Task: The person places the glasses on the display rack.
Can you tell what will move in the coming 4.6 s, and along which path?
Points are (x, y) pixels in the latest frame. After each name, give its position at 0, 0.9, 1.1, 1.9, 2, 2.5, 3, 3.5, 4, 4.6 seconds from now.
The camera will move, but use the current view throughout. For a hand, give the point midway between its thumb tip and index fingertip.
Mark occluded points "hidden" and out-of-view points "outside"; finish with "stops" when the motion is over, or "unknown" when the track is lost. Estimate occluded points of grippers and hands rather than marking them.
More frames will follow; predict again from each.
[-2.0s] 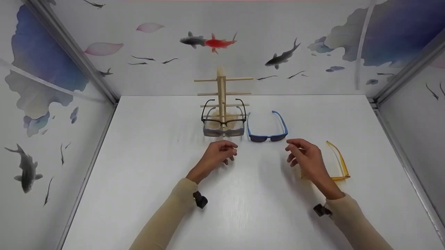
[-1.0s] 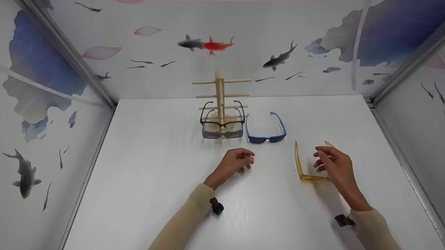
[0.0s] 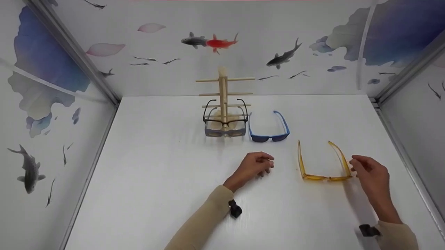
yellow glasses: (327, 178) (327, 178) (327, 178) (327, 178) (327, 179) (323, 180) (320, 178) (316, 177) (313, 175) (305, 173)
left hand: (276, 162) (291, 165) (294, 165) (304, 169) (304, 169) (303, 169) (300, 167) (296, 164) (293, 161) (284, 157)
right hand: (353, 159) (352, 168) (350, 168) (348, 169) (347, 169) (345, 170) (344, 169) (339, 169) (337, 168) (328, 166)

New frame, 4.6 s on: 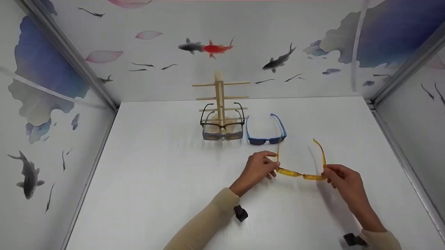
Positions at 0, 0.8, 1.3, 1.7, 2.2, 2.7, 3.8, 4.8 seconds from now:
yellow glasses: (302, 175) (292, 173) (288, 170) (284, 168) (284, 164) (279, 163) (268, 157) (259, 152)
left hand: (281, 159) (272, 157) (267, 155) (264, 152) (263, 149) (258, 148) (246, 142) (236, 139)
right hand: (325, 168) (316, 165) (312, 163) (309, 161) (308, 158) (304, 156) (293, 147) (285, 142)

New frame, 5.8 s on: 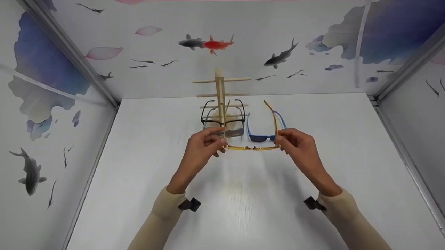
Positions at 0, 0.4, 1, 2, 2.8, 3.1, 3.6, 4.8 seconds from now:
yellow glasses: (252, 148) (248, 148) (242, 146) (235, 138) (232, 130) (231, 128) (229, 124) (225, 118)
left hand: (229, 135) (225, 135) (219, 134) (212, 128) (211, 120) (211, 117) (209, 114) (204, 108)
right hand: (278, 137) (274, 137) (268, 135) (263, 126) (260, 119) (259, 117) (256, 114) (251, 109)

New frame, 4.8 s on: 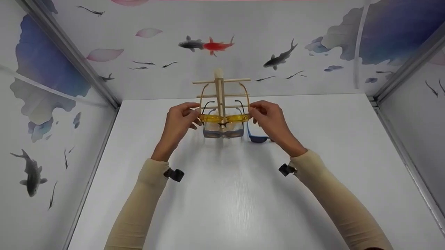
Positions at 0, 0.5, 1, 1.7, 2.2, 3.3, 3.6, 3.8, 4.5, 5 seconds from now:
left hand: (204, 109) (203, 106) (202, 104) (203, 105) (205, 106) (201, 120) (205, 128) (208, 133) (223, 141) (234, 146)
right hand: (250, 110) (249, 107) (247, 107) (247, 107) (248, 107) (265, 118) (270, 121) (272, 124) (282, 130) (286, 134)

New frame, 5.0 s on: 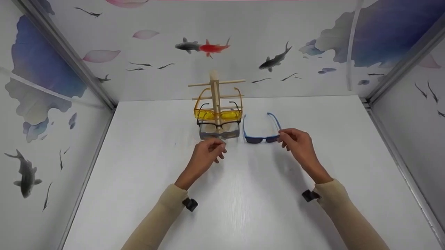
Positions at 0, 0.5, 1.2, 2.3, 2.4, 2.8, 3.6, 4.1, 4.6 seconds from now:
blue sunglasses: (264, 138) (264, 138) (264, 138) (264, 138) (264, 138) (264, 138) (264, 138) (266, 142) (273, 145)
left hand: (229, 146) (239, 147) (247, 150) (251, 146) (251, 145) (251, 141) (254, 137) (254, 137) (258, 140)
right hand: (281, 134) (282, 138) (286, 141) (287, 142) (286, 141) (285, 138) (282, 133) (286, 137) (292, 139)

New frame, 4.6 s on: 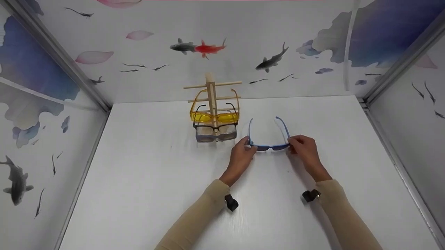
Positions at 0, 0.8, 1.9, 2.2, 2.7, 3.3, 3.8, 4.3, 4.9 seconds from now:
blue sunglasses: (270, 147) (270, 153) (269, 153) (270, 152) (274, 149) (276, 145) (275, 141) (273, 137) (264, 128)
left hand: (256, 142) (253, 143) (249, 140) (251, 138) (253, 135) (255, 130) (253, 126) (251, 121) (241, 111)
right hand: (290, 140) (291, 145) (292, 146) (294, 145) (298, 141) (301, 137) (301, 133) (300, 129) (292, 120)

